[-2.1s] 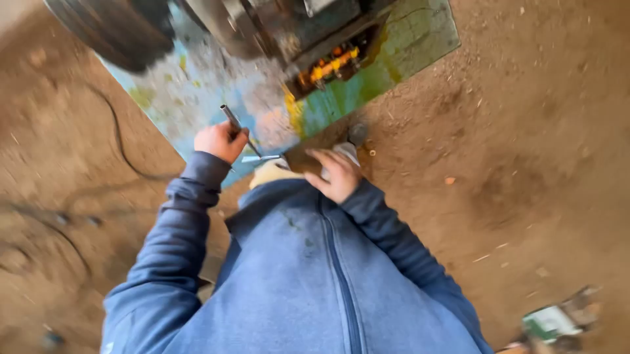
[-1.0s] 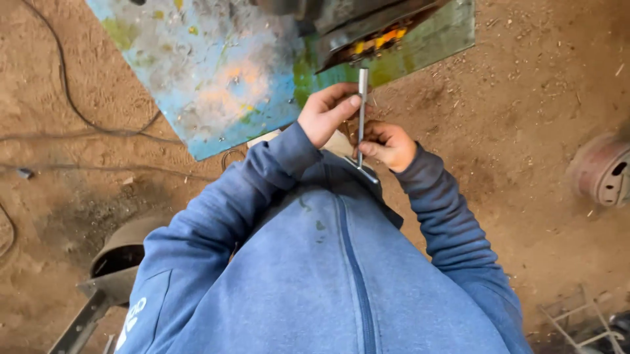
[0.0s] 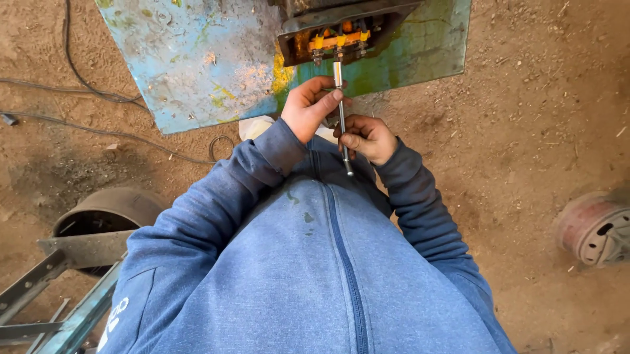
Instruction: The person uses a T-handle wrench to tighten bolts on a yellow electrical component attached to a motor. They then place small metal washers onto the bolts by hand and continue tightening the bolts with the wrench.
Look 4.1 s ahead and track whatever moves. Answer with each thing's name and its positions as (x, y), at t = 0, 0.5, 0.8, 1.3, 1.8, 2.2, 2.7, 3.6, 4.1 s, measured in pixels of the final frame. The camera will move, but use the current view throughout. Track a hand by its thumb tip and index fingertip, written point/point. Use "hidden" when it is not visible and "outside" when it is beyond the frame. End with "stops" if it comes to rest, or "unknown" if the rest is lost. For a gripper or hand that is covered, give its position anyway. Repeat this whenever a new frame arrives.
left hand: (338, 94)/(344, 87) (341, 93)/(345, 80) (346, 95)/(350, 88) (334, 95)/(347, 85) (332, 88)/(341, 79) (337, 87)/(351, 75) (341, 92)/(351, 79) (341, 93)/(335, 77) (337, 86)/(338, 73)
right hand: (344, 137)/(338, 135) (338, 136)/(340, 137) (346, 139)/(329, 134) (347, 133)/(331, 138) (346, 129)/(339, 133) (348, 133)/(326, 127) (345, 141)/(328, 135) (346, 135)/(335, 128) (343, 135)/(330, 122)

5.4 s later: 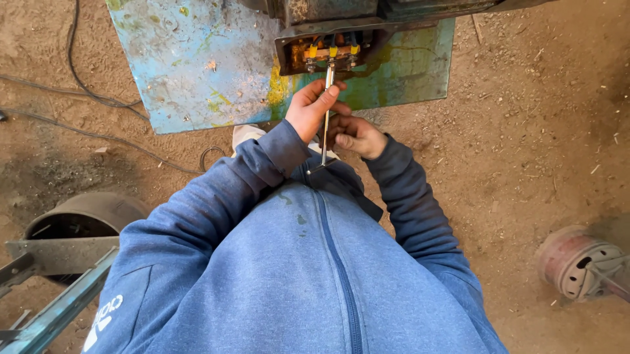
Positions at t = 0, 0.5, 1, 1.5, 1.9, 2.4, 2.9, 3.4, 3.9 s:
metal T-handle socket wrench: (327, 116) (326, 127) (274, 101) (265, 87) (278, 82) (313, 105) (307, 109) stops
left hand: (335, 90)/(341, 86) (322, 92)/(339, 85) (238, 85)/(247, 93) (250, 94)/(237, 82) (243, 77)/(238, 76) (247, 76)/(244, 66) (303, 84)/(307, 90) (305, 85)/(305, 94) (301, 80)/(304, 82)
right hand: (338, 143)/(326, 134) (330, 148)/(321, 146) (277, 111)/(273, 119) (270, 96)/(269, 103) (285, 92)/(293, 94) (314, 122)/(306, 120) (311, 125)/(302, 126) (312, 121)/(303, 127) (309, 126)/(308, 127)

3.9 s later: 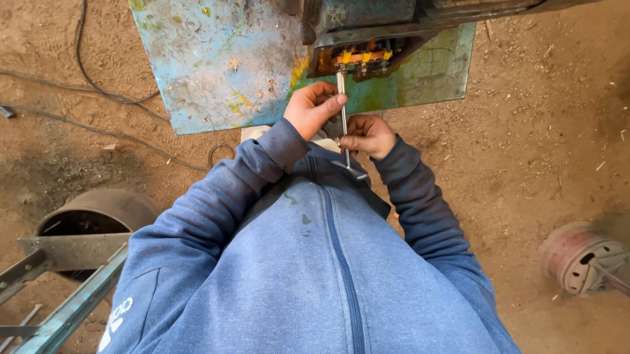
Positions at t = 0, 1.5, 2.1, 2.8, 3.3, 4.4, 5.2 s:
metal T-handle socket wrench: (345, 120) (340, 119) (340, 120) (338, 119) (332, 129) (334, 135) (333, 137)
left hand: (343, 98)/(343, 98) (331, 89)/(348, 80) (331, 88)/(349, 77) (331, 89)/(346, 78) (332, 81)/(343, 80) (324, 72)/(341, 73) (330, 68)/(338, 75)
right hand: (345, 140)/(342, 140) (350, 143)/(329, 139) (342, 143)/(328, 143) (344, 140)/(331, 140) (332, 160)/(328, 152) (331, 161)/(323, 150) (330, 162)/(328, 156)

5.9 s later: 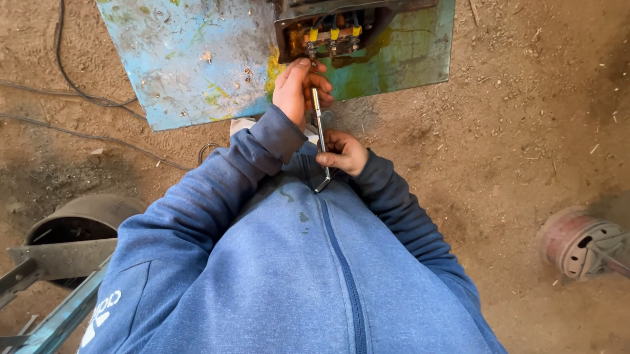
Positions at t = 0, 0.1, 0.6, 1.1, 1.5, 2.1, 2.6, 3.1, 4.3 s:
metal T-handle socket wrench: (321, 133) (322, 133) (333, 121) (337, 120) (342, 122) (305, 131) (253, 120) (231, 117) (240, 111)
left hand: (303, 60)/(319, 66) (305, 61)/(322, 71) (251, 77)/(246, 75) (324, 107)/(325, 102) (329, 90)/(337, 77) (303, 113)/(311, 114) (254, 103)/(261, 107) (232, 100)/(240, 104) (242, 98)/(247, 99)
right hand: (320, 158)/(315, 150) (320, 158)/(314, 148) (336, 134)/(327, 137) (345, 135)/(330, 137) (350, 137)/(336, 143) (331, 135)/(322, 138) (343, 77)/(360, 72) (352, 82)/(364, 81) (355, 90)/(369, 89)

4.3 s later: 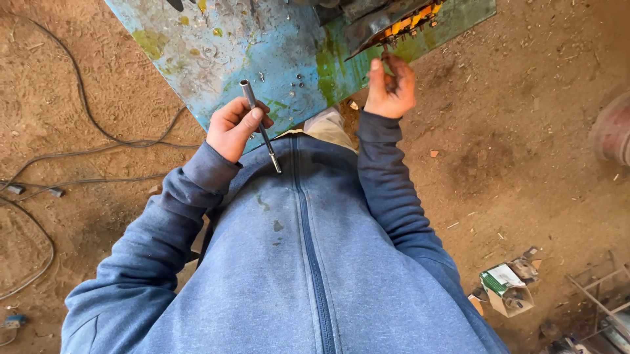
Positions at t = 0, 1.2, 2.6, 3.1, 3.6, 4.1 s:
right hand: (379, 64)/(395, 58) (379, 43)/(398, 29) (346, 73)/(356, 57) (317, 76)/(334, 39) (404, 43)/(437, 25) (401, 32)/(417, 21)

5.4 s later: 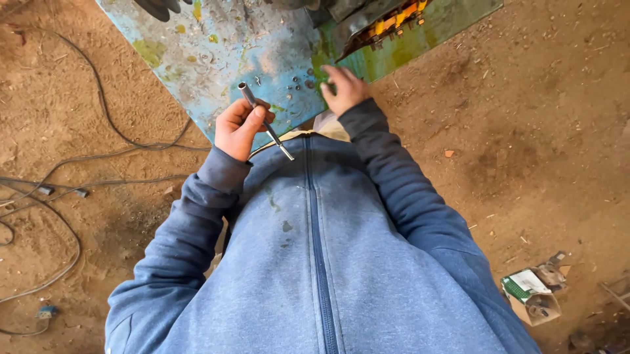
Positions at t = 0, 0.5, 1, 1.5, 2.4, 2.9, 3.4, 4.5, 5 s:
metal T-handle socket wrench: (265, 122) (332, 129) (336, 117) (343, 118) (339, 123) (338, 123) (335, 126) (328, 124) (334, 122)
left hand: (261, 109)/(266, 107) (329, 118)/(328, 116) (325, 91)/(334, 77) (330, 88)/(344, 74) (329, 99)/(329, 89) (318, 112)/(320, 93) (307, 103)/(323, 87) (289, 98)/(328, 74) (289, 96)/(332, 75)
right hand: (321, 85)/(324, 67) (347, 148)/(333, 147) (353, 135)/(342, 139) (356, 134)/(351, 137) (344, 135)/(334, 134) (350, 140)/(348, 138) (349, 149)/(340, 145) (344, 155)/(323, 147) (355, 154)/(317, 144)

